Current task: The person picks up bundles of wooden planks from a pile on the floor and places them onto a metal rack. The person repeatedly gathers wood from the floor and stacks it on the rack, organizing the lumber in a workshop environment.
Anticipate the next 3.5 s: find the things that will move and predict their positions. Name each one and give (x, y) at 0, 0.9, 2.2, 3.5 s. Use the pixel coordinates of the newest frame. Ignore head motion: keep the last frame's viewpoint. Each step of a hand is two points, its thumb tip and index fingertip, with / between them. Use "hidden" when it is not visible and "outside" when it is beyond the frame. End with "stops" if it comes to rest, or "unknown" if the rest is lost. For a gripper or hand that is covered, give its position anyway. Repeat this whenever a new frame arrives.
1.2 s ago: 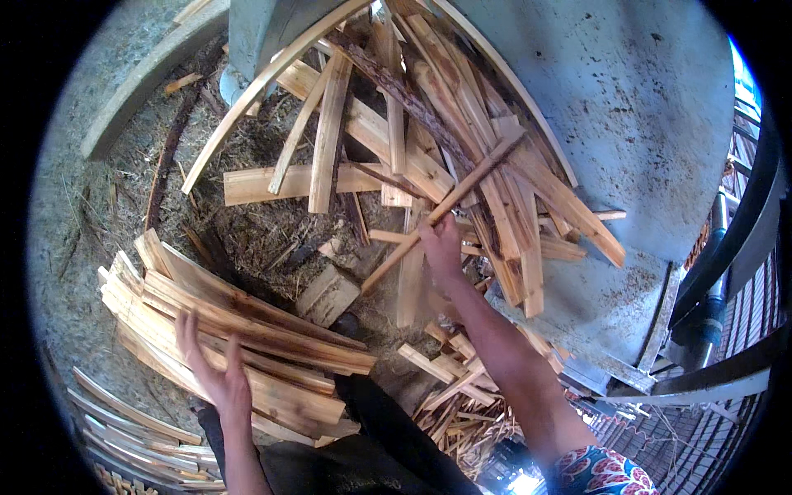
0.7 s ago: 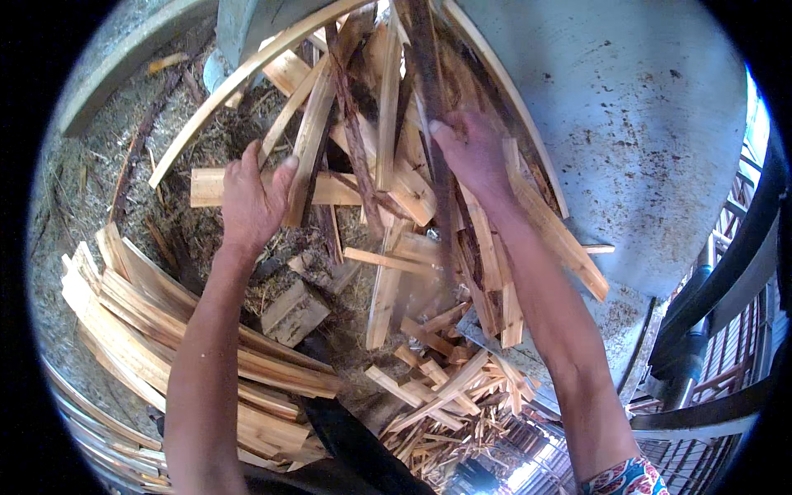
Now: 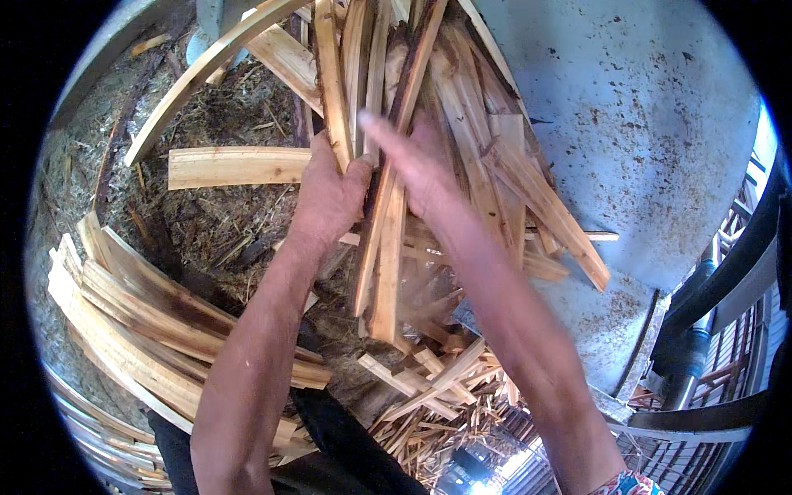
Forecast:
long bark-edged wood strip: (396, 136) (454, 275) hidden hidden
bundle of narrow wooden slats: (346, 80) (410, 286) hidden hidden
bunch of wide wooden planks: (476, 142) (476, 142) (476, 142) (487, 196)
left hand: (360, 156)/(340, 139) (465, 428)/(455, 402) (342, 384)/(336, 367) (466, 262)/(423, 237)
right hand: (367, 115)/(401, 106) (434, 390)/(449, 329) (442, 317)/(451, 307) (517, 271)/(515, 257)

